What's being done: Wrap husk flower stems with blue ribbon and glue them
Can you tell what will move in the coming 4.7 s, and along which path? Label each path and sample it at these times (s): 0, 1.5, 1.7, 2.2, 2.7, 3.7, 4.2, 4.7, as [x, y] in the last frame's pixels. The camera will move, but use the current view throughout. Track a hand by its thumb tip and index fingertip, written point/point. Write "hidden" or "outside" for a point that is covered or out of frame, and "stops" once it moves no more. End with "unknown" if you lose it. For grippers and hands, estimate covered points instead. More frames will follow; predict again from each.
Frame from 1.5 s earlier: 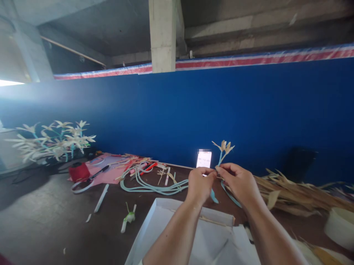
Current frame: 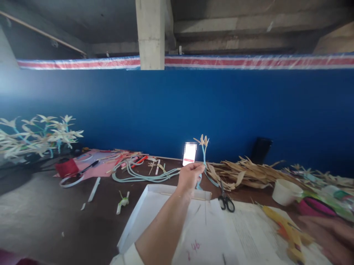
husk flower stem: [204, 150] [193, 163] [193, 160] [194, 154] [191, 155] stops
yellow glue gun: [288, 230] hidden [262, 175] [218, 163] [212, 171] [212, 175] stops
light blue ribbon strip: [199, 184] [201, 194] [200, 186] [203, 178] [199, 183] [198, 182] [198, 182] [197, 187]
left hand: [206, 166]/[204, 167] [195, 180]/[194, 180] [195, 172]/[195, 173] [194, 165]/[195, 165] [191, 165]/[192, 166] stops

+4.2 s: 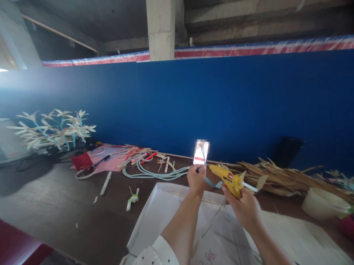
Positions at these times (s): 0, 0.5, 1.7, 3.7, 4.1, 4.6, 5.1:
yellow glue gun: [229, 178] [229, 179] [228, 178] [329, 211] outside [337, 244] [311, 224]
right hand: [224, 186]/[225, 189] [223, 187]/[224, 188] [221, 187]/[224, 190] [317, 212]/[316, 212] outside unknown

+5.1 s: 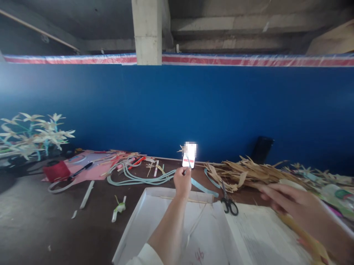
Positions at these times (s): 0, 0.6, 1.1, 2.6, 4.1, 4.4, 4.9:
husk flower stem: [188, 157] [184, 155] [187, 156] [189, 156] [196, 155] stops
light blue ribbon strip: [202, 188] [197, 185] [197, 184] [196, 183] [194, 167] [195, 166] [190, 180]
left hand: [189, 168]/[190, 169] [189, 165]/[190, 166] [190, 166]/[191, 167] [191, 167]/[193, 166] [190, 170]/[191, 169] [188, 168]/[188, 168] [156, 166]/[152, 165]
right hand: [252, 183]/[252, 185] [192, 165]/[191, 165] [193, 166]/[192, 167] [195, 167]/[194, 168] [198, 165]/[199, 162] stops

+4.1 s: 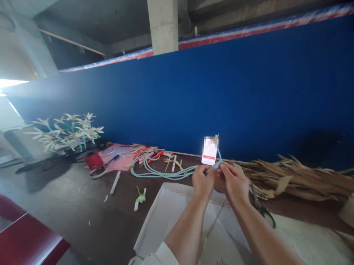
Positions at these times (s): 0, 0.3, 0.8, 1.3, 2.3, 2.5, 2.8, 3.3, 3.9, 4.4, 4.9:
light blue ribbon strip: [216, 166] [218, 165] [211, 180] [212, 179] [213, 184] stops
small husk sprig: [168, 161] [168, 161] hidden hidden [210, 155] [210, 155] [210, 155] [210, 156] [208, 155] [210, 153] [210, 153]
left hand: [210, 169]/[212, 168] [208, 167]/[209, 167] [173, 162]/[170, 160] [174, 161]/[172, 160] [216, 160]/[214, 163] stops
right hand: [221, 164]/[222, 161] [223, 164]/[222, 161] [222, 165]/[220, 163] [223, 165]/[220, 162] [218, 167]/[216, 163] stops

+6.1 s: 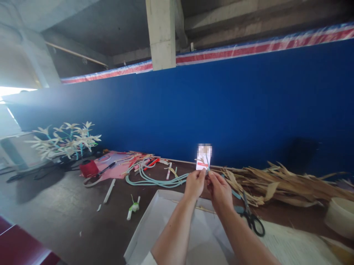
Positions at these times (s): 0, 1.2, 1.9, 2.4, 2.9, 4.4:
light blue ribbon strip: [236, 195] [237, 195] [236, 194] [237, 195] [209, 195] hidden
left hand: [205, 169]/[209, 174] [208, 173]/[210, 171] [206, 170]/[206, 170] [206, 172]/[207, 173] [207, 173]/[209, 172] [217, 185]/[215, 175]

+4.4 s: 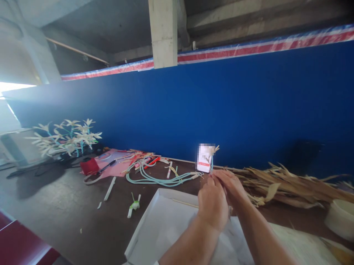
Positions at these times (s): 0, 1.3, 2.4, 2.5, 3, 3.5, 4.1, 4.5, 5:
light blue ribbon strip: hidden hidden [233, 224] [233, 224] [235, 234] [234, 230] [233, 229] [228, 220] [230, 222]
small husk sprig: [208, 159] hidden [206, 163] [206, 163] [204, 163] [200, 163] [205, 159] stops
left hand: [218, 185]/[217, 175] [207, 174]/[209, 177] [208, 174]/[210, 179] [209, 174]/[210, 179] [207, 172]/[207, 172] [204, 170]/[205, 172] [206, 170]/[207, 168] [208, 170]/[204, 164] [209, 175]/[208, 171]

